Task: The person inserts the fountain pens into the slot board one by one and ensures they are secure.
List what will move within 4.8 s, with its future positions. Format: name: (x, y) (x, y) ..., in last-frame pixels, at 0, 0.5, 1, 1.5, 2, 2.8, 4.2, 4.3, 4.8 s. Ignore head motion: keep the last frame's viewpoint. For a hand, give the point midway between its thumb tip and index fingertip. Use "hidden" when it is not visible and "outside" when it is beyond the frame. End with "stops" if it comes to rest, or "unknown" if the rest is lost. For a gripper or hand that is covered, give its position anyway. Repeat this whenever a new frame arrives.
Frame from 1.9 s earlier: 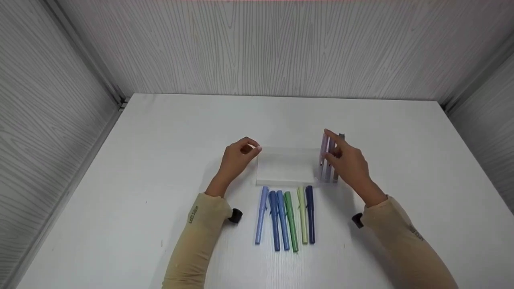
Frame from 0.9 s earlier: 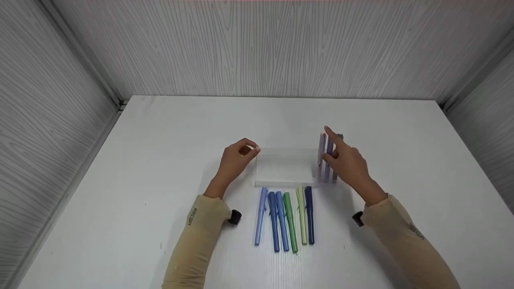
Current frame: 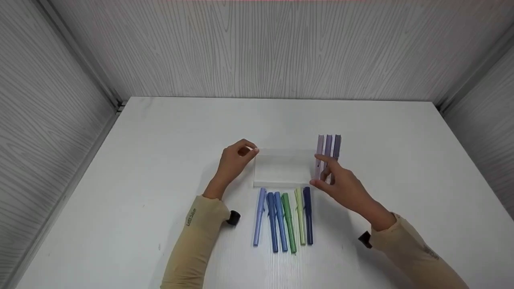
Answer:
right hand: (309, 166) (303, 179) (298, 190) (300, 193) (302, 195) (301, 199) (303, 196) (304, 195) (305, 187)

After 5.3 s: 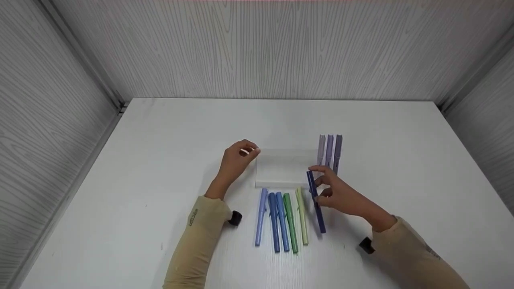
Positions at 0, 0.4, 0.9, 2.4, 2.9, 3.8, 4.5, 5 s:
navy blue fountain pen: (316, 201) (317, 199) (317, 190) (317, 161) stops
right hand: (309, 178) (309, 177) (307, 168) (311, 142) (313, 139) (310, 143) stops

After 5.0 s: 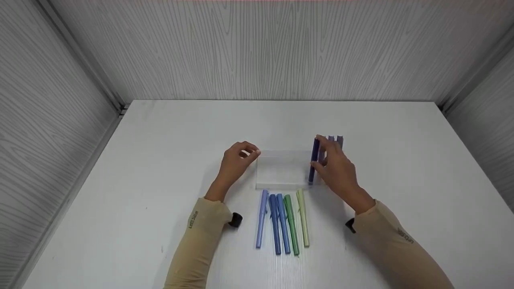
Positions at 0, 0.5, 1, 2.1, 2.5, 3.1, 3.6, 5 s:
right hand: (310, 146) (311, 144) (311, 145) (302, 171) (297, 185) (295, 195) (295, 198) (293, 201)

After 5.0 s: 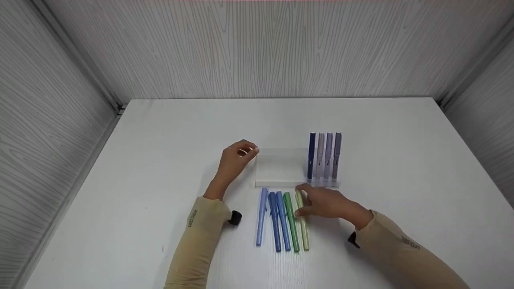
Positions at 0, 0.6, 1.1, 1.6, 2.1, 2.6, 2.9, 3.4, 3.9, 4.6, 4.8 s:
pale yellow-green fountain pen: (303, 220) (307, 220) (308, 218) (308, 207) (307, 194) (308, 178) (308, 171) (308, 161) (307, 157) stops
right hand: (292, 198) (294, 200) (295, 196) (297, 184) (300, 168) (303, 156) (305, 151) (307, 143) stops

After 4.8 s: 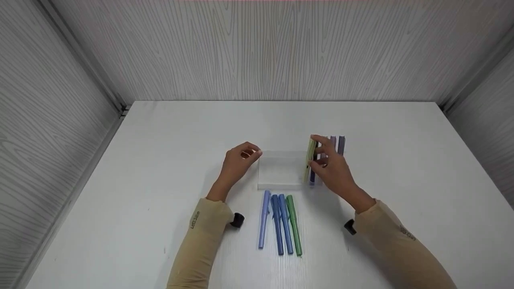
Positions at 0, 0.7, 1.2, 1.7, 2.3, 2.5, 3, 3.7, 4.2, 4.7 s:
right hand: (306, 146) (304, 147) (304, 145) (304, 144) (305, 144) (305, 148) (299, 158) (288, 181) (285, 195) (284, 200)

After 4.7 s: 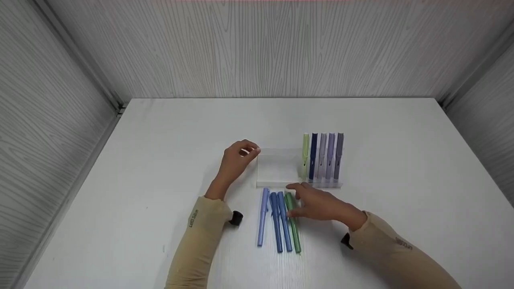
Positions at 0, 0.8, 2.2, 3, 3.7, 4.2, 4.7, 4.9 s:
green fountain pen: (293, 222) (293, 223) (295, 222) (297, 210) (299, 189) (297, 176) (302, 161) (302, 159)
right hand: (282, 198) (280, 200) (282, 199) (285, 187) (290, 168) (292, 156) (300, 145) (301, 142)

